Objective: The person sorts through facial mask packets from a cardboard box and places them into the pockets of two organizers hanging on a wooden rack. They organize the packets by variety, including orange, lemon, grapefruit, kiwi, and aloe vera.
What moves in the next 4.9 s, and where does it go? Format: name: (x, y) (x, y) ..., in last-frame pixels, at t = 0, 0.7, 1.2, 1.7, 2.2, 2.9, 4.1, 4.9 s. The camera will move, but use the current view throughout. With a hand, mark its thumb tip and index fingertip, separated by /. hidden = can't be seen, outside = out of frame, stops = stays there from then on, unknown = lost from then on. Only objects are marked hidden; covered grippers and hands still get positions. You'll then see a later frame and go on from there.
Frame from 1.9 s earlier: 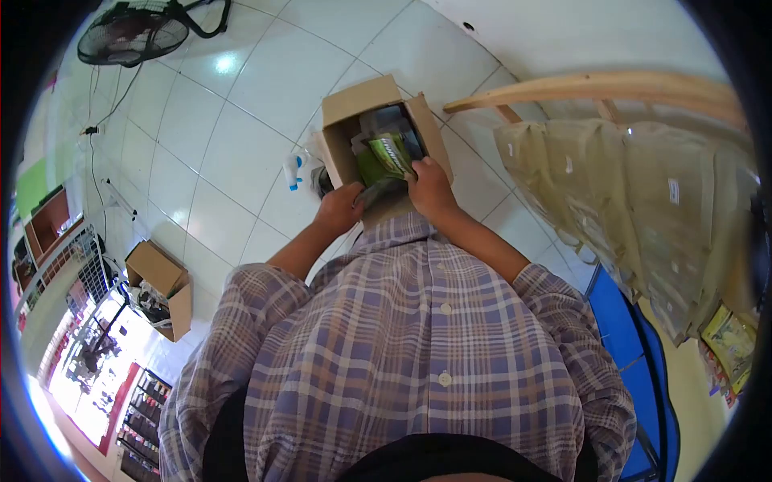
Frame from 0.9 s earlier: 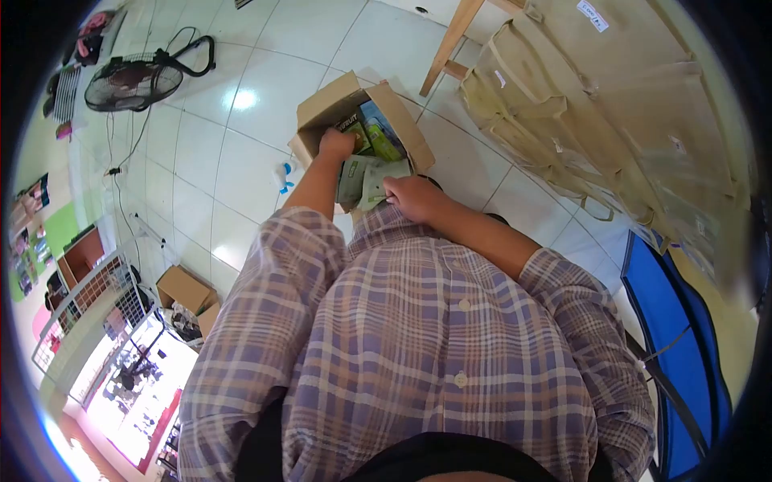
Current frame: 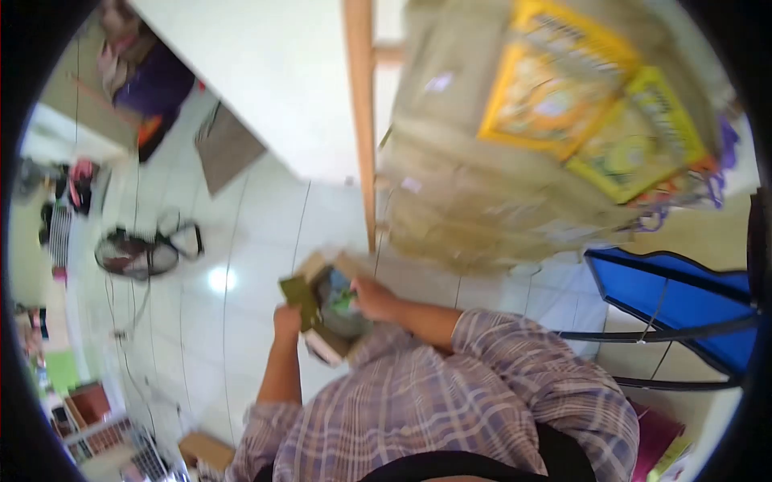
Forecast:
green kiwifruit mask packet: (300, 300) (485, 233) (515, 32) outside outside hidden outside outside
left hand: (299, 304)/(299, 306) (424, 289)/(411, 219) (422, 74)/(461, 53) outside outside unknown
right hand: (353, 303)/(352, 291) (541, 251)/(488, 231) (656, 82)/(585, 49) unknown

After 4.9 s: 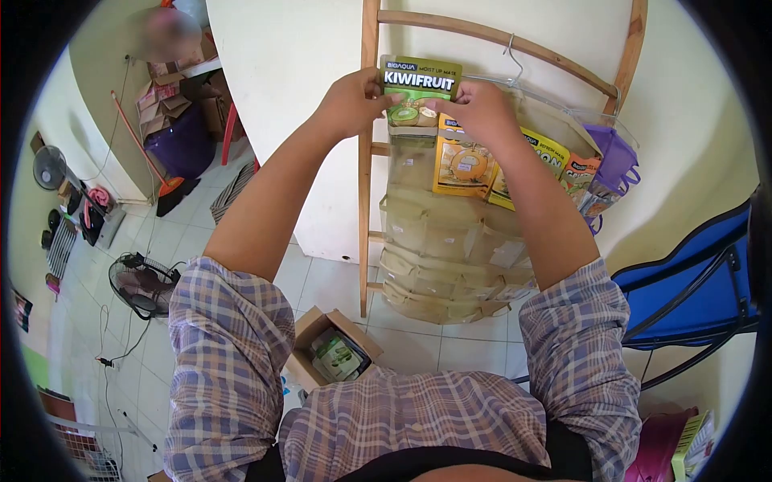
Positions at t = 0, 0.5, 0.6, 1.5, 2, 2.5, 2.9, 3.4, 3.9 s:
green kiwifruit mask packet: (417, 96) (416, 123) (416, 130) (408, 122) (410, 148) (401, 148) (422, 162) (363, 162) (363, 162)
left hand: (402, 101)/(387, 95) (400, 106)/(388, 102) (399, 118)/(385, 111) (394, 137)/(397, 130) (392, 126)/(398, 125) (328, 210)/(318, 210) (316, 349)/(311, 350) (345, 366)/(333, 365) (351, 362)/(346, 367)
right hand: (427, 105)/(454, 113) (439, 107)/(455, 109) (441, 115)/(458, 115) (392, 101)/(402, 88) (410, 119)/(410, 115) (415, 151)/(415, 126) (430, 152)/(431, 144) (383, 202)/(384, 178) (359, 358)/(360, 355)

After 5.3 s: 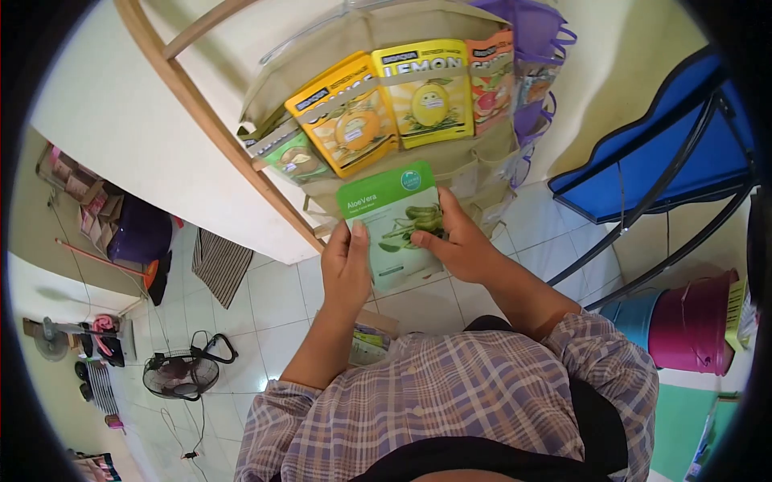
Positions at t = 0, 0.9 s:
green and white aloe vera mask packet: (396, 229) (439, 178)
left hand: (358, 220)/(371, 210) (378, 176)/(389, 178)
right hand: (414, 234)/(419, 185) (450, 181)/(442, 173)

